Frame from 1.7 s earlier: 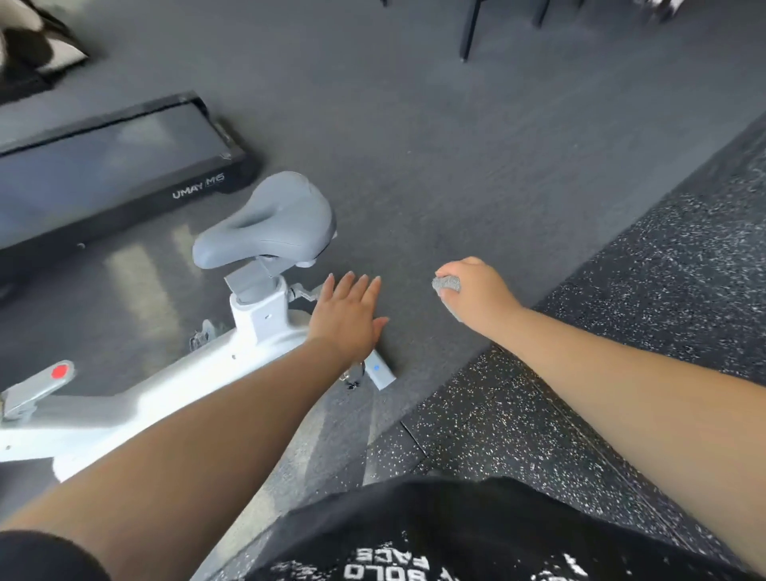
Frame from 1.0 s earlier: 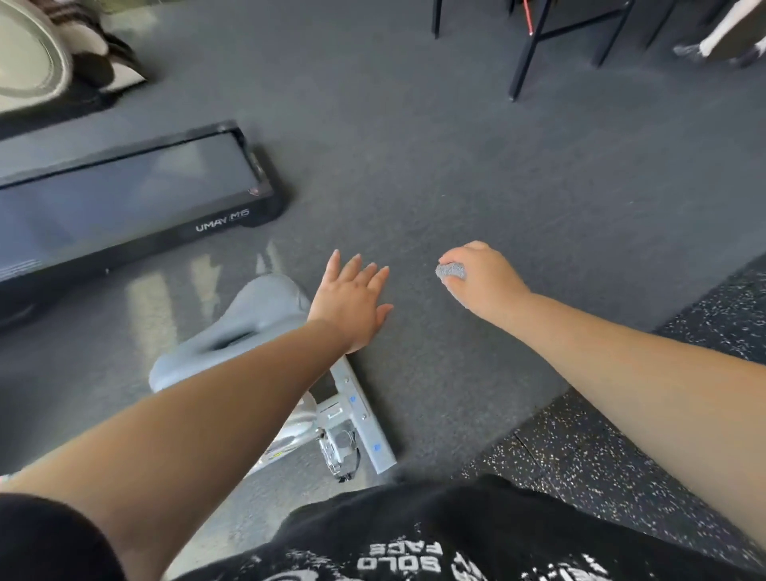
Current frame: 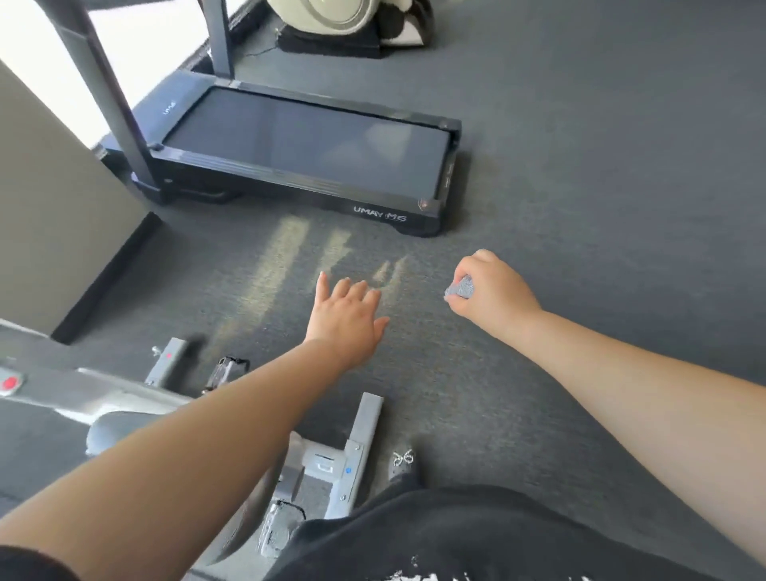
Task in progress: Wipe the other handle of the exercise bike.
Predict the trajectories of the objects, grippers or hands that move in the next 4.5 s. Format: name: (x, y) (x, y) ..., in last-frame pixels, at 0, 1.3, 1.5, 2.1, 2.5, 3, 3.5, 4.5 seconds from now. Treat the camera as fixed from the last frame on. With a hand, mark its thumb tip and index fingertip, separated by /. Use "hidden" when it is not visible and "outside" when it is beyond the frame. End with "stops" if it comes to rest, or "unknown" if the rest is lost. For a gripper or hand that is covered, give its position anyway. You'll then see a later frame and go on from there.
small gray towel: (461, 289) (197, 111) (128, 122) outside outside outside outside outside
left hand: (387, 314)/(377, 285) (171, 153)/(133, 144) (114, 171)/(67, 164) outside outside outside outside outside
right hand: (449, 295)/(461, 289) (199, 118)/(185, 111) (133, 130)/(116, 124) outside outside outside outside outside

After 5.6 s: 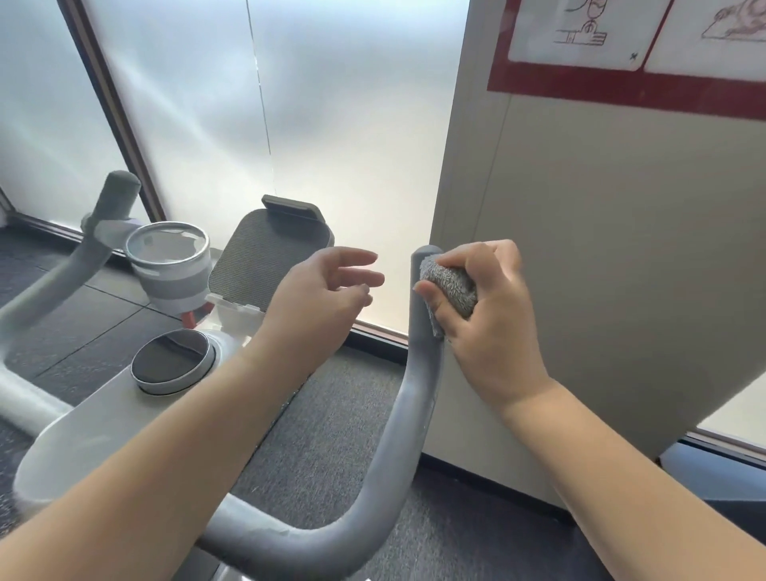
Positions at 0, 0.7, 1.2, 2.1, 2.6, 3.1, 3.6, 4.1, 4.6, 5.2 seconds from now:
small gray towel: (449, 287) (454, 315) (420, 337) (478, 308) (479, 308) (468, 398) (435, 353) (423, 376) (403, 414) (394, 480)
left hand: (364, 287)/(380, 255) (373, 297)/(387, 269) (355, 300)/(371, 275) (418, 301)/(433, 242) (406, 286)/(433, 248) (393, 293)/(430, 246) (341, 311)/(374, 283) (235, 431)/(256, 414) (190, 527)/(231, 442) (124, 437)/(175, 400)
right hand: (422, 286)/(441, 268) (419, 318)/(443, 308) (386, 339)/(405, 324) (456, 292)/(470, 284) (462, 297)/(468, 286) (441, 401)/(446, 379) (429, 356)/(420, 329) (420, 382)/(399, 358) (396, 424)/(376, 398) (382, 490)/(359, 462)

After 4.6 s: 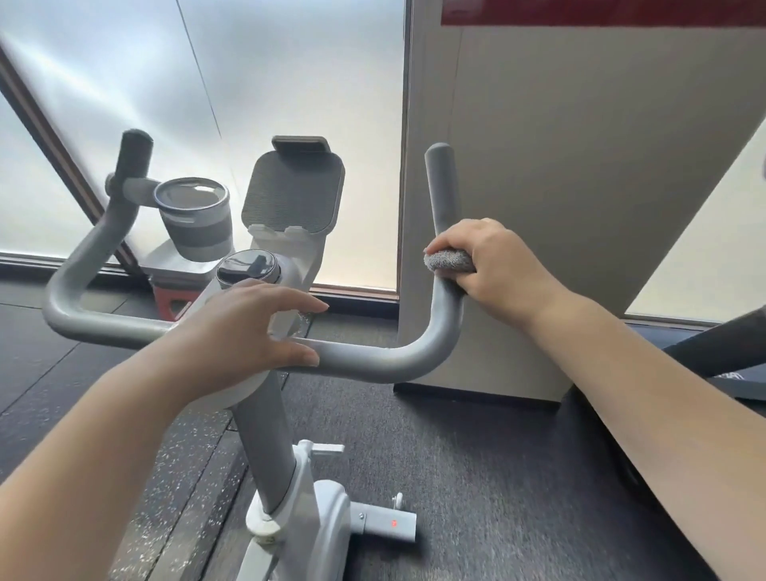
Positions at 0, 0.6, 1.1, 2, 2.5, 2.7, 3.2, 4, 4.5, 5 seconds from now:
small gray towel: (449, 261) (455, 300) (461, 317) (323, 345) (307, 356) (340, 329) (315, 359) (342, 375) (441, 363) (483, 269)
left hand: (321, 357)/(329, 303) (244, 317)/(272, 287) (208, 336)/(234, 310) (203, 356)/(231, 324) (197, 366)/(229, 326) (207, 367)/(228, 325) (221, 371)/(232, 326) (241, 363)/(252, 322) (340, 365)/(338, 333) (354, 371)/(351, 335)
right hand: (444, 271)/(426, 256) (447, 311)/(428, 295) (448, 328)/(431, 304) (312, 366)/(300, 343) (312, 367)/(280, 368) (365, 334)/(314, 334) (298, 382)/(296, 372) (327, 386)/(326, 379) (428, 377)/(421, 375) (475, 285)/(458, 274)

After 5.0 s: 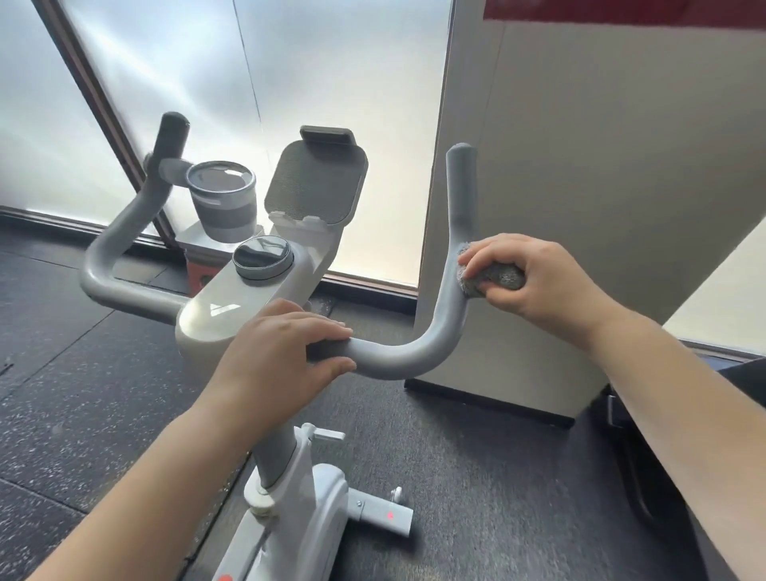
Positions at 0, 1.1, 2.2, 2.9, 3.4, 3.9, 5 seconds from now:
small gray towel: (491, 276) (494, 196) (480, 336) (396, 407) (291, 387) (295, 379) (311, 302)
left hand: (351, 363)/(352, 327) (354, 369)/(356, 337) (350, 354)/(354, 320) (262, 326)/(265, 306) (259, 336)/(264, 306) (234, 329)/(253, 314) (258, 320)/(266, 302)
right hand: (481, 290)/(464, 278) (474, 182)/(483, 165) (466, 310)/(471, 302) (398, 369)/(419, 378) (279, 349)/(313, 363) (265, 369)/(295, 352) (288, 313)/(279, 301)

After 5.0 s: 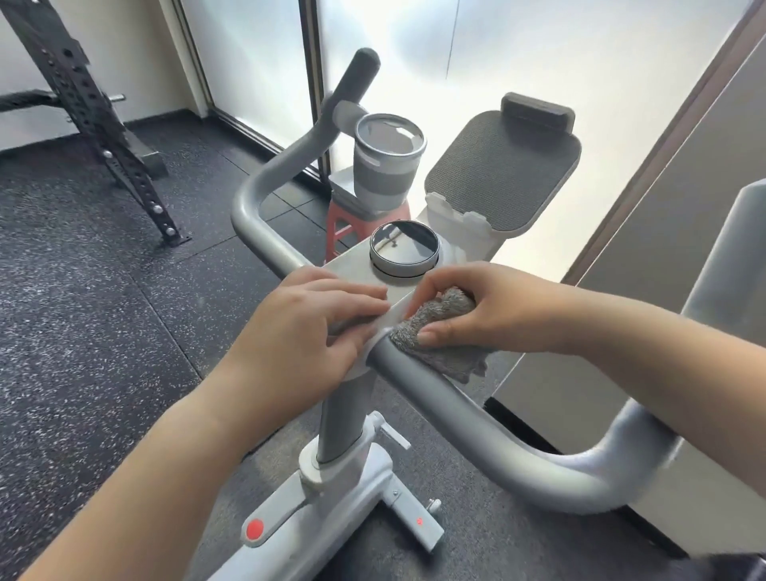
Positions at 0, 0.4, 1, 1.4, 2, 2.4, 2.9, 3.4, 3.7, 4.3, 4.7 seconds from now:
small gray towel: (440, 334) (466, 357) (481, 374) (572, 423) (649, 379) (698, 344) (727, 277) (752, 191) outside outside outside
left hand: (371, 330)/(387, 310) (373, 328)/(389, 306) (370, 327)/(389, 310) (451, 354)/(479, 344) (536, 459)/(540, 409) (568, 488)/(584, 449) (617, 493)/(620, 455) (608, 493)/(615, 452) (611, 490)/(611, 450) (616, 493)/(614, 454) (618, 491)/(614, 454)
right hand: (408, 338)/(403, 314) (441, 379)/(419, 351) (451, 391)/(433, 363) (561, 448)/(522, 446) (667, 369)/(632, 420) (730, 339)/(681, 387) (740, 280)/(678, 305) outside/(696, 215) outside/(746, 226) outside outside

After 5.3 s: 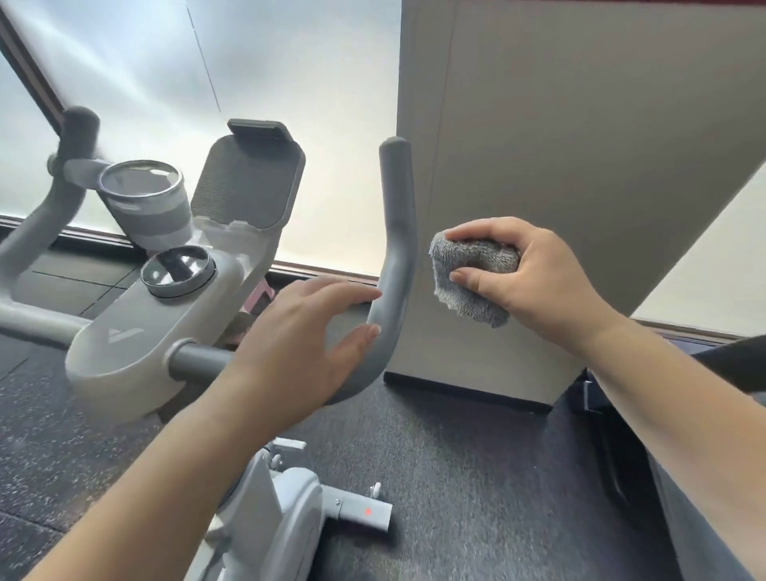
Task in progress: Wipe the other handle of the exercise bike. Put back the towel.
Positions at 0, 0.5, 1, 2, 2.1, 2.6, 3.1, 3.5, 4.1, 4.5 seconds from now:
small gray towel: (472, 273) (537, 415) outside outside outside hidden hidden hidden hidden hidden
left hand: (375, 325)/(384, 289) (480, 477)/(468, 422) outside/(439, 571) outside outside unknown
right hand: (451, 274)/(447, 235) (525, 412)/(509, 384) outside/(553, 551) outside outside unknown

